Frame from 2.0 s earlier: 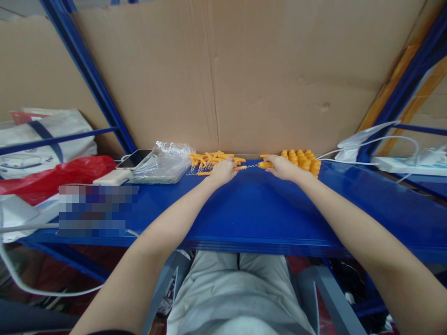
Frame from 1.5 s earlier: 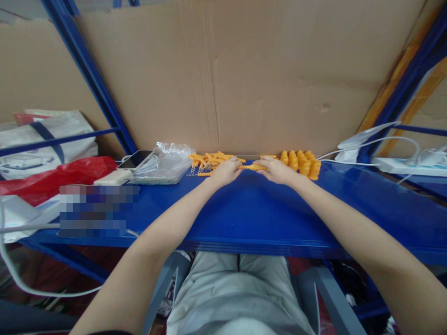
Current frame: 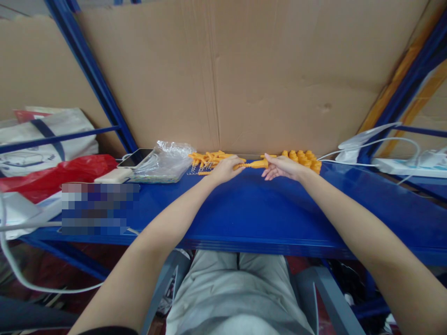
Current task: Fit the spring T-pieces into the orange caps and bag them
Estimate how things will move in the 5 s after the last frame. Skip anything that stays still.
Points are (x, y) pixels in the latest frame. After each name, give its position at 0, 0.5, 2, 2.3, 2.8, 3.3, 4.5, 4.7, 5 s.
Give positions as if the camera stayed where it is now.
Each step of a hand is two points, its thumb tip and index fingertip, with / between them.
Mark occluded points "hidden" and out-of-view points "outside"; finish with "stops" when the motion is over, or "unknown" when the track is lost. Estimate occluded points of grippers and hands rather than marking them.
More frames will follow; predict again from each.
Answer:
orange T-piece with spring: (244, 166) (244, 164) (243, 163) (243, 164) (242, 164) (242, 165) (242, 164) (248, 157) (261, 150)
orange cap: (259, 164) (260, 163) (258, 163) (258, 164) (257, 165) (257, 165) (256, 164) (262, 158) (275, 154)
left hand: (242, 167)/(245, 164) (244, 166)/(245, 164) (242, 166)/(244, 164) (241, 166)/(243, 163) (238, 168)/(242, 163) (241, 166)/(241, 165) (242, 166)/(241, 164) (240, 166)/(244, 153) (236, 168)/(238, 168)
right hand: (261, 155)/(261, 166) (263, 151)/(263, 168) (264, 166)/(262, 161) (262, 166)/(262, 162) (261, 167)/(260, 163) (260, 167)/(260, 163) (259, 164)/(261, 167) (264, 158)/(266, 158) (273, 158)/(272, 152)

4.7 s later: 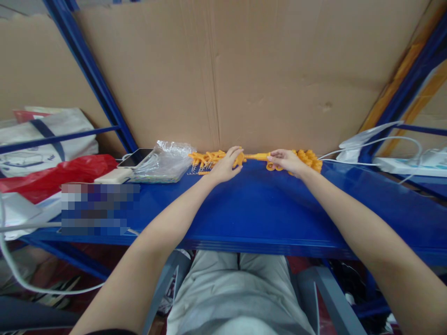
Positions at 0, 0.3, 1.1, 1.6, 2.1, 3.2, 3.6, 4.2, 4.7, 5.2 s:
orange T-piece with spring: (248, 156) (261, 150) (272, 155) stops
orange cap: (263, 157) (275, 153) hidden hidden hidden (275, 165) (275, 165) (275, 165) (275, 165) hidden
orange cap: hidden hidden hidden hidden (294, 171) (293, 171) (292, 171) (292, 172) (292, 172) (268, 170)
left hand: (240, 166)/(244, 153) (236, 168)/(239, 167) (237, 171)/(238, 173) stops
right hand: (265, 158)/(266, 157) (274, 157)/(273, 152) (266, 166)/(260, 164) (268, 165)/(265, 164) (269, 165)/(268, 167) (289, 161)/(284, 160) (291, 161)/(286, 156) (291, 159)/(286, 155) (291, 161)/(285, 157) (268, 166)/(265, 158)

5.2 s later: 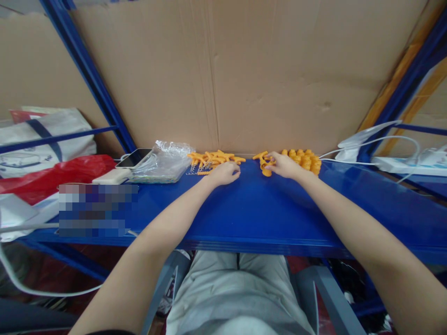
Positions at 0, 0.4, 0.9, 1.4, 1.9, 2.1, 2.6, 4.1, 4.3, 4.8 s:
orange T-piece with spring: hidden hidden hidden hidden hidden (227, 165) (226, 160) (245, 175) stops
left hand: (237, 172)/(238, 175) (226, 172)/(224, 172) (227, 168)/(226, 170) (228, 167)/(234, 166) (225, 169)/(230, 170) (226, 170)/(231, 171) (223, 154)/(227, 156) (244, 176)/(242, 180) stops
right hand: (268, 166)/(264, 158) (264, 175)/(261, 166) (263, 175)/(259, 167) (263, 176)/(259, 167) (263, 176)/(259, 167) (263, 176)/(258, 167) (263, 176)/(259, 167) (266, 172)/(262, 166) (270, 170)/(264, 166) (272, 169)/(264, 162)

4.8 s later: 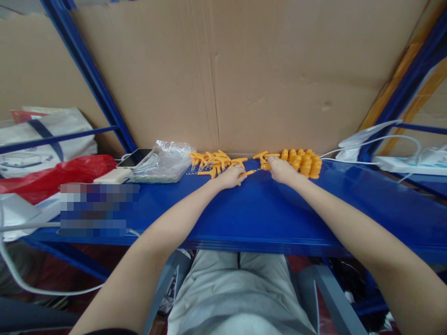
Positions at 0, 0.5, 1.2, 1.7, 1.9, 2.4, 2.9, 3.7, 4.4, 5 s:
orange cap: (266, 167) (267, 166) (259, 170) (255, 172) (255, 168) (255, 169) (255, 169) (255, 170) (255, 169) (256, 165)
orange T-piece with spring: (247, 174) (248, 172) (247, 173) (243, 172) (244, 168) (242, 169) (242, 170) (242, 170) (242, 170) (241, 166)
left hand: (246, 176)/(244, 179) (246, 175)/(245, 179) (244, 175)/(242, 179) (238, 172)/(240, 173) (239, 168)/(242, 165) (241, 171)/(243, 170) (242, 172)/(241, 172) (239, 172)/(242, 172) (241, 171)/(241, 171) (241, 167)/(239, 167)
right hand: (272, 169)/(264, 162) (274, 169)/(266, 162) (264, 172)/(257, 168) (255, 174)/(249, 170) (255, 172)/(250, 167) (256, 171)/(251, 165) (255, 171)/(250, 166) (256, 172)/(250, 167) (255, 172)/(249, 166) (258, 171)/(252, 161)

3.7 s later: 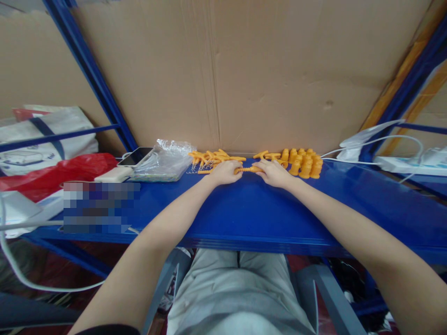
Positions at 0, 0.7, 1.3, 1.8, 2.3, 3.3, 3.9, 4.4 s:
right hand: (256, 172)/(251, 166) (256, 171)/(250, 166) (258, 170)/(253, 160) (258, 168)/(253, 161) (257, 167)/(255, 163) (256, 161)/(260, 165) (257, 152)/(261, 169) (255, 164)/(260, 164)

